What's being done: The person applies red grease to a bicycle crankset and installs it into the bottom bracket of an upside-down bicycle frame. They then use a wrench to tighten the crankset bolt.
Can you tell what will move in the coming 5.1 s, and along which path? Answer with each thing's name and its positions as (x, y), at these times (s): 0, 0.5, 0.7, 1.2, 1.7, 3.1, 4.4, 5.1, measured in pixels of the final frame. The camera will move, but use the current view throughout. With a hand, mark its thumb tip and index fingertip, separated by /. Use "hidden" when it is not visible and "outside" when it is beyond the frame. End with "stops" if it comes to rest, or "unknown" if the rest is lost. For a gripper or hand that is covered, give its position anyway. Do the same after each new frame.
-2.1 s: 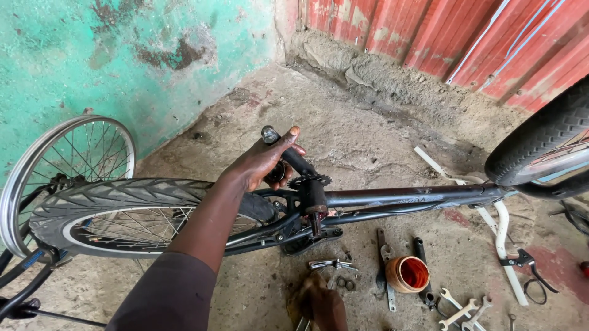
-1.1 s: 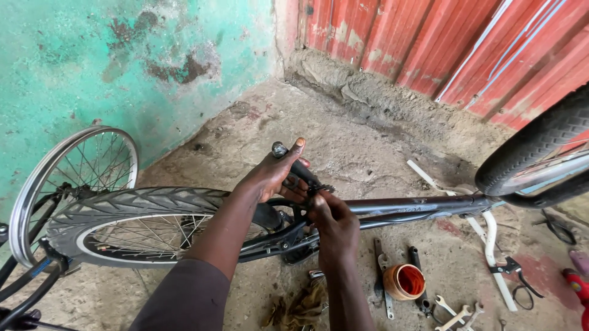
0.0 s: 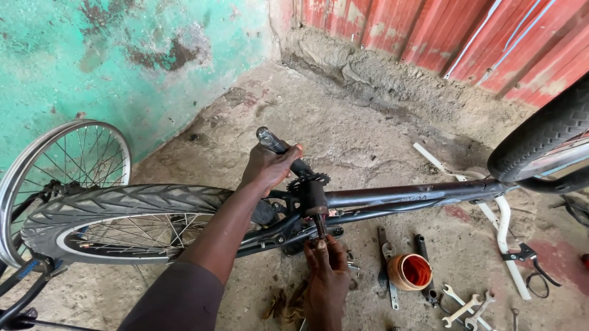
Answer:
dirty brown rag: (287, 305) (287, 305) (287, 305) (287, 305) (287, 305) (287, 305) (297, 299) (305, 293)
small greased bearing ring: (321, 240) (323, 239) (320, 233) (317, 219) stops
right hand: (323, 247)/(324, 236) (313, 246)/(328, 232) (317, 243)/(324, 234) (322, 228)/(324, 230) (322, 231)/(336, 228) (339, 240)/(326, 234) (299, 311)/(310, 286) (324, 248)/(317, 240)

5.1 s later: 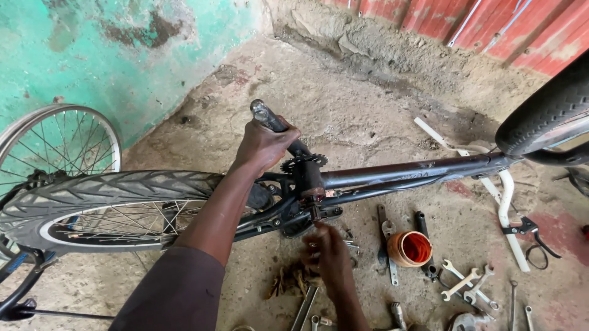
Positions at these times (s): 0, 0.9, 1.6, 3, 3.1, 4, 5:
right hand: (321, 230)/(314, 223) (250, 233)/(293, 215) (288, 211)/(305, 197) (315, 289)/(316, 293) (308, 286)/(315, 292) (310, 221)/(303, 230) (292, 285)/(293, 289)

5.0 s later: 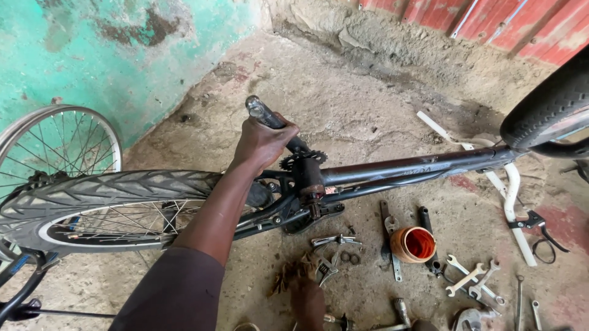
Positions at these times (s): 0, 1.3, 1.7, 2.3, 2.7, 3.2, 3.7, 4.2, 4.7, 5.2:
black crank arm with chainring and spindle: (284, 132) (285, 135) (285, 134) (284, 135) (284, 135) (284, 136) (283, 137) (281, 136) (278, 141) (274, 143)
left hand: (296, 132)/(293, 135) (295, 133)/(291, 137) (293, 132)/(291, 138) (292, 131)/(290, 138) (293, 133)/(292, 137) (293, 134)/(289, 138) (291, 134)/(285, 143) stops
right hand: (294, 284)/(295, 288) (337, 207)/(309, 212) (321, 210)/(330, 205) (327, 212)/(320, 209) (335, 211)/(320, 210) (334, 210)/(332, 213) (334, 214)/(333, 214) (321, 209)/(324, 211) (318, 197)/(306, 191) (318, 202)/(307, 197)

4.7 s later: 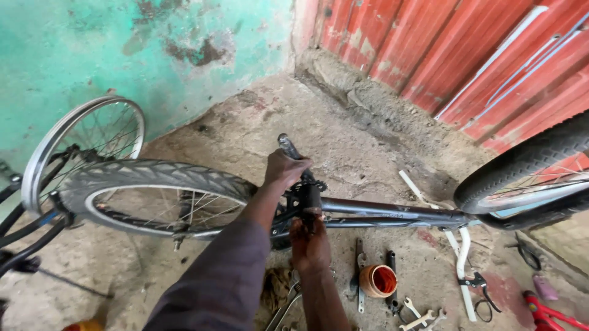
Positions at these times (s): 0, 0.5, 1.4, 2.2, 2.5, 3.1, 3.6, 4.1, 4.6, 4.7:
right hand: (319, 216)/(309, 209) (317, 220)/(309, 215) (317, 215)/(323, 222) (322, 219)/(304, 218) (328, 225)/(331, 222) (315, 220)/(325, 226) (311, 227)/(318, 219) (289, 233)/(308, 220) (319, 240)/(321, 231) (319, 234)/(324, 224)

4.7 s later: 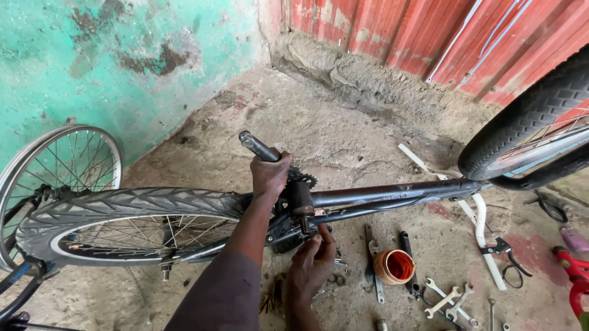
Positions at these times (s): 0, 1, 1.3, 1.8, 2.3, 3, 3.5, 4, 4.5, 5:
right hand: (312, 237)/(316, 224) (284, 239)/(305, 218) (277, 246)/(297, 223) (299, 235)/(314, 216) (288, 254)/(289, 240) (308, 230)/(313, 214) (296, 236)/(307, 219) (294, 236)/(303, 216) (311, 235)/(314, 219) (293, 235)/(304, 215)

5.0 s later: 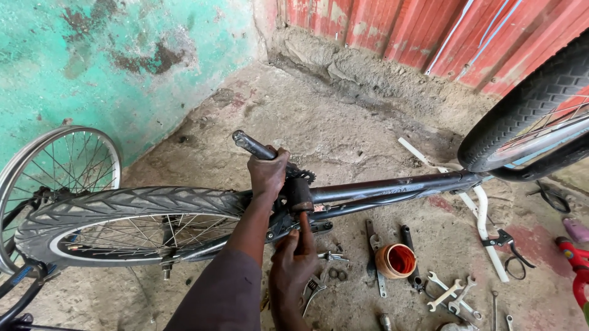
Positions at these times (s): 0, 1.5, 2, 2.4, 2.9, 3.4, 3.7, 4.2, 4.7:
right hand: (293, 233)/(304, 213) (309, 227)/(311, 213) (280, 242)/(295, 232) (311, 228)/(314, 214) (295, 233)/(308, 213) (311, 236)/(317, 220) (305, 230)/(314, 215) (281, 244)/(292, 234) (315, 228)/(317, 213)

